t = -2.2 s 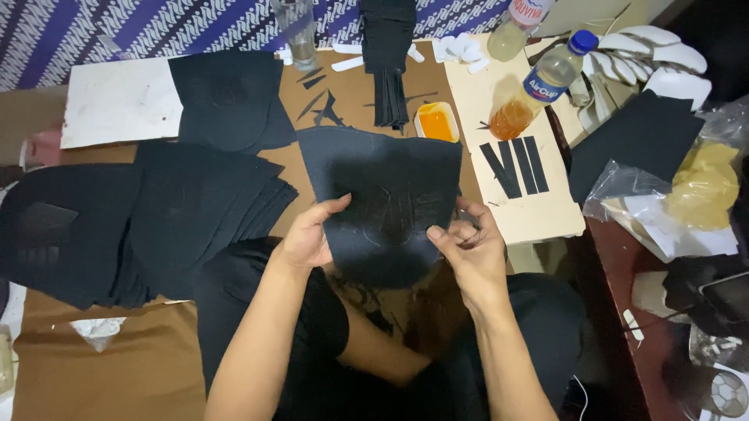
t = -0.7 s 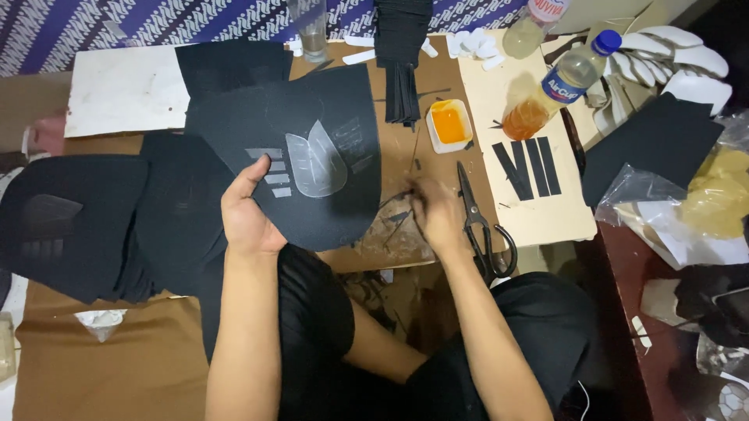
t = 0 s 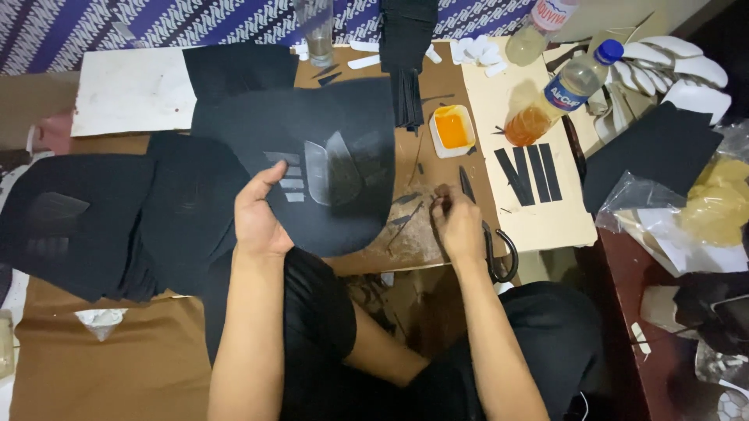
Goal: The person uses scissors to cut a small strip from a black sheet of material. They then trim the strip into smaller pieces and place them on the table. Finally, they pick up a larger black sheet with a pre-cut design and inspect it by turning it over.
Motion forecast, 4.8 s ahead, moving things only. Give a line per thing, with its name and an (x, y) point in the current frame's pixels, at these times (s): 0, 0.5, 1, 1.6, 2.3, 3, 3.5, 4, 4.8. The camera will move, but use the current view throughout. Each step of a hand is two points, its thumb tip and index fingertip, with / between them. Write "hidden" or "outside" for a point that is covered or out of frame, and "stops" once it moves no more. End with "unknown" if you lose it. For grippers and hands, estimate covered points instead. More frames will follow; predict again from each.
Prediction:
black fabric panel with leaf design: (318, 166) (369, 196) (380, 201) (381, 200) (382, 205) stops
small black strip piece: (442, 201) (477, 189) (435, 219) (423, 226) (426, 229) hidden hidden hidden hidden
left hand: (280, 160)/(295, 157) (320, 180)/(340, 176) (340, 189)/(362, 183) (342, 194)/(359, 184) (344, 202)/(361, 189) (341, 199)/(359, 190) (338, 198)/(357, 186) (341, 193)/(355, 184) (343, 196)/(361, 190)
right hand: (438, 206)/(436, 193) (485, 193)/(479, 183) (446, 228)/(448, 218) (434, 225)/(449, 209) (429, 233)/(452, 219) (425, 231)/(450, 218) (426, 230)/(442, 198) (427, 233)/(448, 212) (422, 233)/(436, 206)

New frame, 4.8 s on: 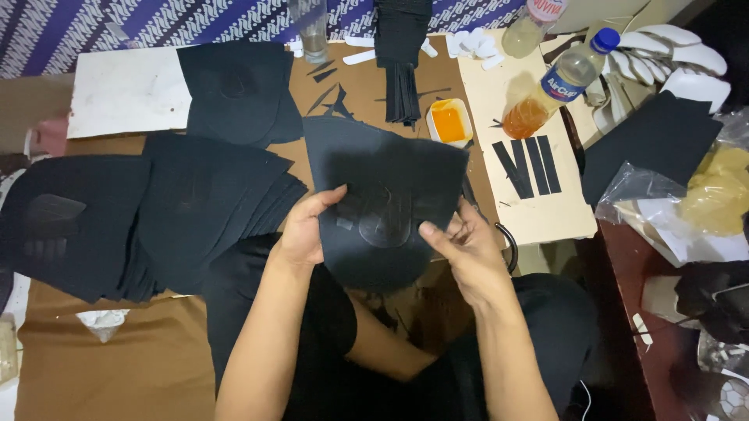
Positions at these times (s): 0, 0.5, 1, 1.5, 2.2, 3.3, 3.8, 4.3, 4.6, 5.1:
black fabric panel with leaf design: (383, 203) (393, 195) (391, 194) (391, 200) (387, 193) (300, 150) (319, 160) (373, 194) (380, 198) (382, 201)
small black strip piece: hidden hidden hidden hidden hidden (397, 214) (409, 202) (476, 203) (456, 216) (436, 219)
left hand: (341, 191)/(359, 184) (347, 176)/(362, 172) (339, 180)/(355, 175) (342, 176)/(360, 169) (339, 173)/(354, 173) (237, 142)/(264, 130) (254, 140)/(288, 134) (340, 179)/(348, 155) (344, 192)/(356, 166) (347, 196)/(359, 168)
right hand: (421, 226)/(435, 199) (441, 215)/(455, 199) (449, 216)/(456, 207) (442, 223)/(453, 219) (417, 217)/(442, 190) (402, 205)/(401, 188) (413, 201)/(407, 197) (479, 211)/(479, 203) (455, 222)/(464, 213) (448, 224)/(455, 219)

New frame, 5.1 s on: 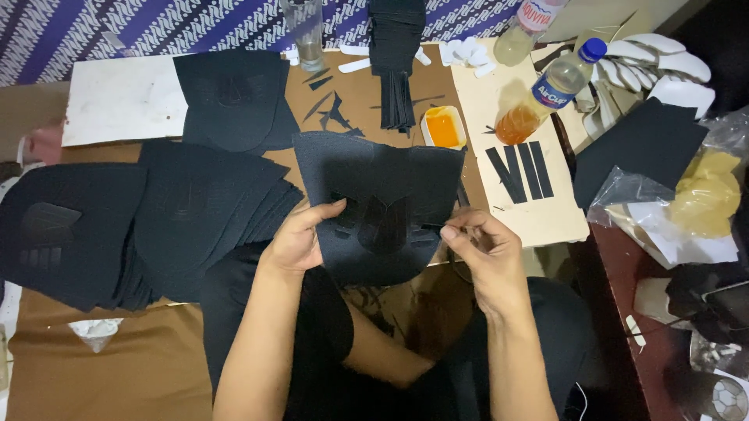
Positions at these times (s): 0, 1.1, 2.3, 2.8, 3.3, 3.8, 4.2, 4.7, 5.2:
black fabric panel with leaf design: (378, 208) (381, 213) (389, 219) (393, 222) (390, 219) (300, 156) (315, 168) (339, 188) (316, 171)
left hand: (344, 204)/(356, 176) (345, 213)/(357, 188) (354, 213)/(369, 192) (354, 214)/(369, 190) (355, 210)/(368, 186) (258, 167)/(278, 151) (269, 171)/(293, 158) (292, 183)/(312, 172) (274, 174)/(292, 168)
right hand: (443, 231)/(450, 225) (431, 230)/(442, 226) (416, 242)/(440, 213) (428, 239)/(441, 215) (418, 234)/(438, 204) (442, 201)/(452, 179) (407, 204)/(403, 193) (407, 202)/(405, 195) (433, 193)/(430, 190)

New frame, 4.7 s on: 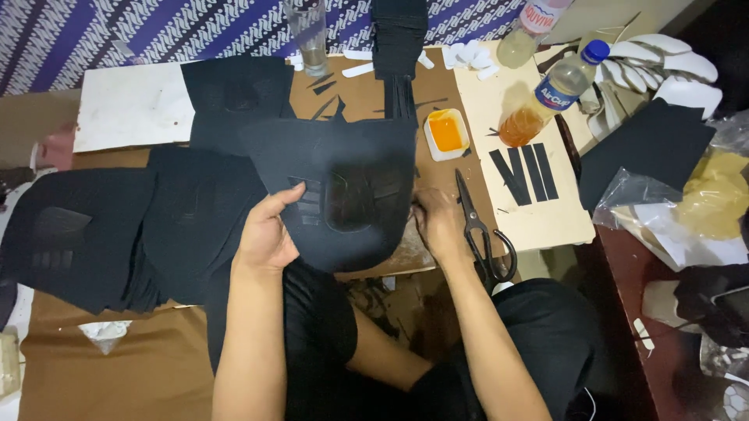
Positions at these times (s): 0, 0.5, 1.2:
black fabric panel with leaf design: (342, 191) (319, 175) (287, 152)
left hand: (295, 186)/(315, 176) (278, 178)/(296, 172) (256, 161)/(268, 156)
right hand: (410, 205)/(408, 197) (436, 195)/(433, 193) (391, 212)/(390, 200)

